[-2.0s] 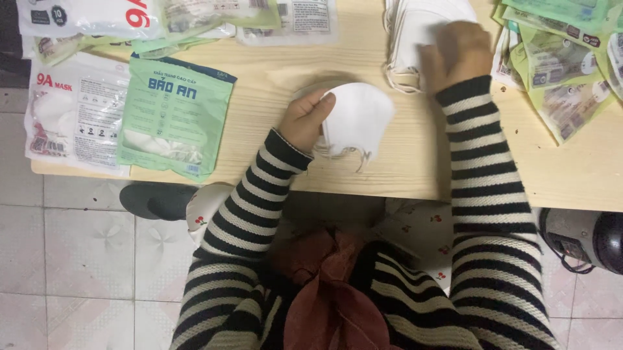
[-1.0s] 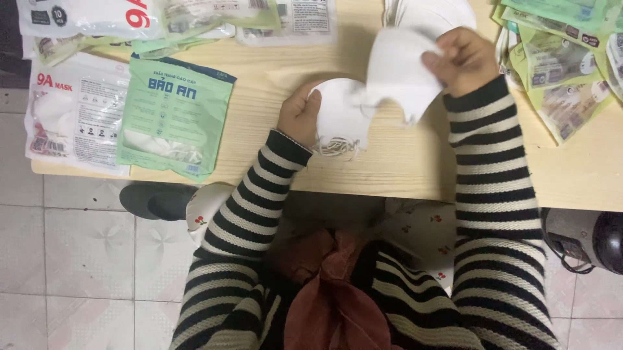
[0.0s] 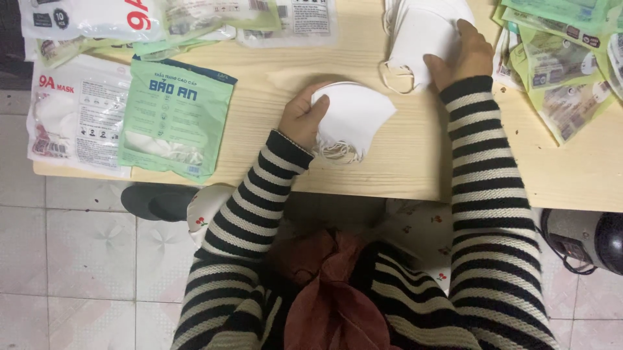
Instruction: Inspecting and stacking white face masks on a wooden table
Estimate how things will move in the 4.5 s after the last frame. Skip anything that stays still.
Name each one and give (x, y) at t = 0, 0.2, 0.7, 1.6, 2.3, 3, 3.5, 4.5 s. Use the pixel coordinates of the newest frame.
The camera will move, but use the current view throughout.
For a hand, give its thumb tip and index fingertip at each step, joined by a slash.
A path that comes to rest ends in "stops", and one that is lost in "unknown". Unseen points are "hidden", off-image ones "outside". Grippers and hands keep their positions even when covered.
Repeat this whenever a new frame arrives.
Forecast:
stack of white face masks: (350, 119) (351, 118) (338, 122) (352, 119) (339, 124) (348, 118) stops
white face mask: (423, 41) (423, 42) (391, 86) hidden hidden hidden hidden hidden
white face mask: hidden hidden (432, 22) (430, 31) (383, 81) hidden hidden hidden
white face mask: hidden hidden hidden hidden hidden (432, 24) (428, 31) (449, 34)
right hand: (428, 55)/(463, 23) (433, 56)/(454, 31) (408, 69)/(414, 62) (435, 56)/(473, 22) (406, 67)/(409, 62) (385, 69)/(395, 66) (431, 50)/(471, 13) (492, 17)/(485, 13)

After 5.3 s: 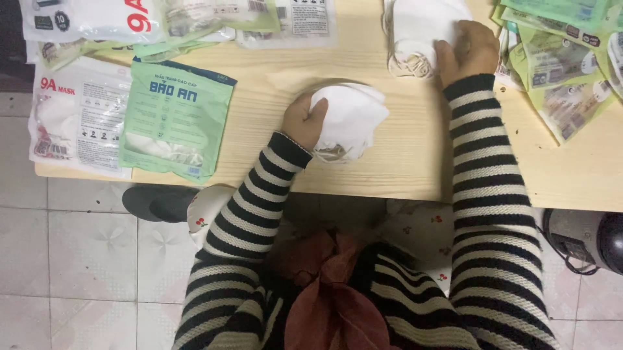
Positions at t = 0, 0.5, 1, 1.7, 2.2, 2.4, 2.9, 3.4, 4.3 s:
stack of white face masks: (348, 119) (348, 115) (334, 120) (331, 108) (354, 126) (353, 127) (372, 105) (352, 105) (370, 97)
white face mask: (424, 25) (424, 27) (363, 68) hidden hidden hidden hidden hidden hidden
white face mask: hidden hidden hidden (434, 22) (434, 22) (434, 22) (437, 20) (395, 72) hidden
left hand: (323, 100)/(329, 92) (316, 94)/(322, 76) (301, 81)/(317, 74) (282, 78)/(290, 68) (328, 102)/(342, 98) (327, 110)/(340, 106) (353, 76)/(346, 72) (336, 62)/(348, 52) (343, 70)/(355, 61)
right hand: (440, 39)/(460, 24) (448, 36)/(459, 13) (393, 75)/(393, 66) (438, 64)/(441, 60) (463, 55)/(466, 48) (445, 36)/(490, 6) (471, 18)/(476, 15) (422, 54)/(425, 55) (432, 42)/(474, 6)

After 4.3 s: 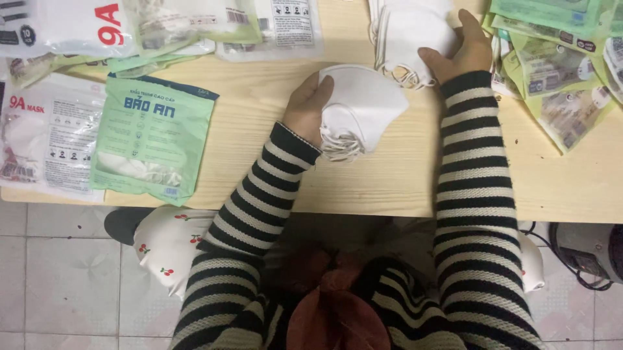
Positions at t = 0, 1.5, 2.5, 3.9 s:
white face mask: (417, 39) (356, 92) hidden hidden
left hand: (330, 79)/(344, 70) (311, 71)/(333, 69) (330, 82)/(340, 71) (333, 81)/(338, 66)
right hand: (423, 50)/(464, 13) (382, 63)/(394, 67) (422, 35)/(458, 5) (421, 38)/(469, 7)

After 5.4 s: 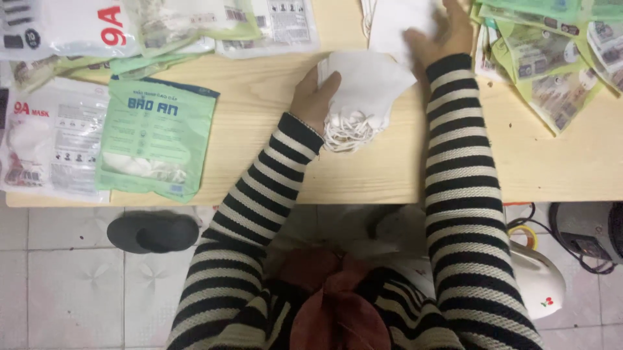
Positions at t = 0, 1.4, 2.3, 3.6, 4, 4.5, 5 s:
stack of white face masks: (362, 97) (352, 95) (349, 99) (375, 110) (370, 109) (361, 110) (357, 108)
white face mask: hidden (390, 2) (407, 50) hidden hidden hidden hidden
white face mask: hidden hidden hidden hidden hidden (405, 67) (355, 85)
left hand: (336, 73)/(341, 62) (328, 74)/(332, 56) (332, 74)/(334, 59) (351, 86)/(351, 67) (347, 85)/(347, 67) (339, 88)/(333, 68) (315, 66)/(326, 65)
right hand: (407, 29)/outside outside (427, 51)/(441, 42) unknown

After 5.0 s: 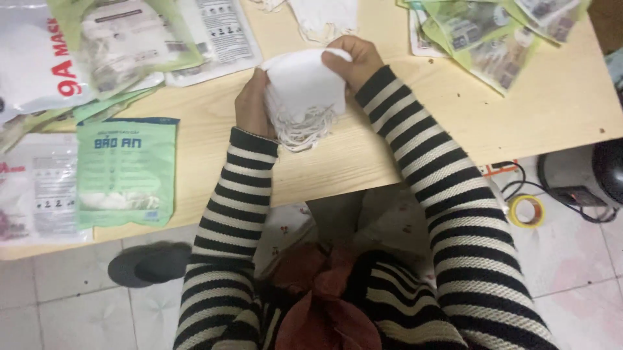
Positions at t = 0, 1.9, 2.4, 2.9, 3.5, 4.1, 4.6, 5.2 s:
small bunch of white face masks: hidden (275, 68) (269, 64) (275, 52) (286, 57) (275, 55) (293, 56) (235, 36)
white face mask: hidden hidden (323, 20) (352, 32) (310, 59) (328, 45) (304, 57) hidden
left hand: (264, 69)/(276, 67) (237, 70)/(242, 56) (230, 66)/(234, 62) (236, 48)/(242, 43) (260, 43)/(272, 29) (248, 44)/(258, 33) (273, 47)/(284, 36) (206, 36)/(229, 28)
right hand: (321, 54)/(330, 61) outside outside outside (328, 25)/(334, 21) (349, 7)/(357, 6) (321, 25)/(326, 22) (314, 42)/outside

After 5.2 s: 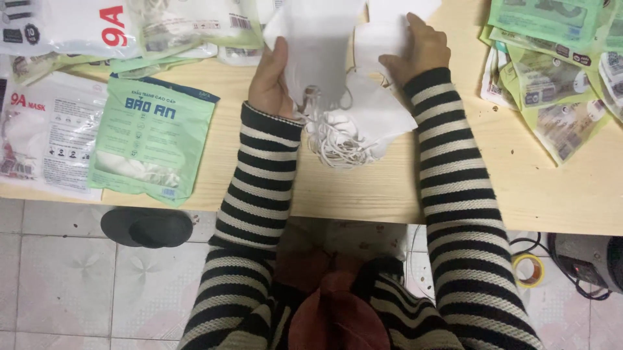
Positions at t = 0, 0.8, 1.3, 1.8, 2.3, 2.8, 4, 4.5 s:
stack of white face masks: (365, 124) (365, 124) (351, 121) (363, 92) (386, 32) stops
small bunch of white face masks: (313, 47) (350, 66) (291, 43) (303, 41) (312, 48) (347, 89) (352, 84) (332, 68)
white face mask: (382, 45) (356, 72) hidden hidden hidden hidden hidden hidden
white face mask: hidden hidden hidden hidden (427, 32) (366, 104) hidden hidden
white face mask: hidden hidden hidden hidden hidden hidden (410, 28) (438, 39)
left hand: (283, 40)/(308, 35) (322, 53)/(335, 40) (255, 34)/(264, 13) (267, 37)/(278, 24) (286, 39)/(291, 25) (336, 65)/(355, 61) (327, 64)/(333, 49) (308, 55)/(309, 40)
right hand: (380, 59)/(413, 15) (368, 54)/(377, 52) (349, 125)/(354, 67) unknown

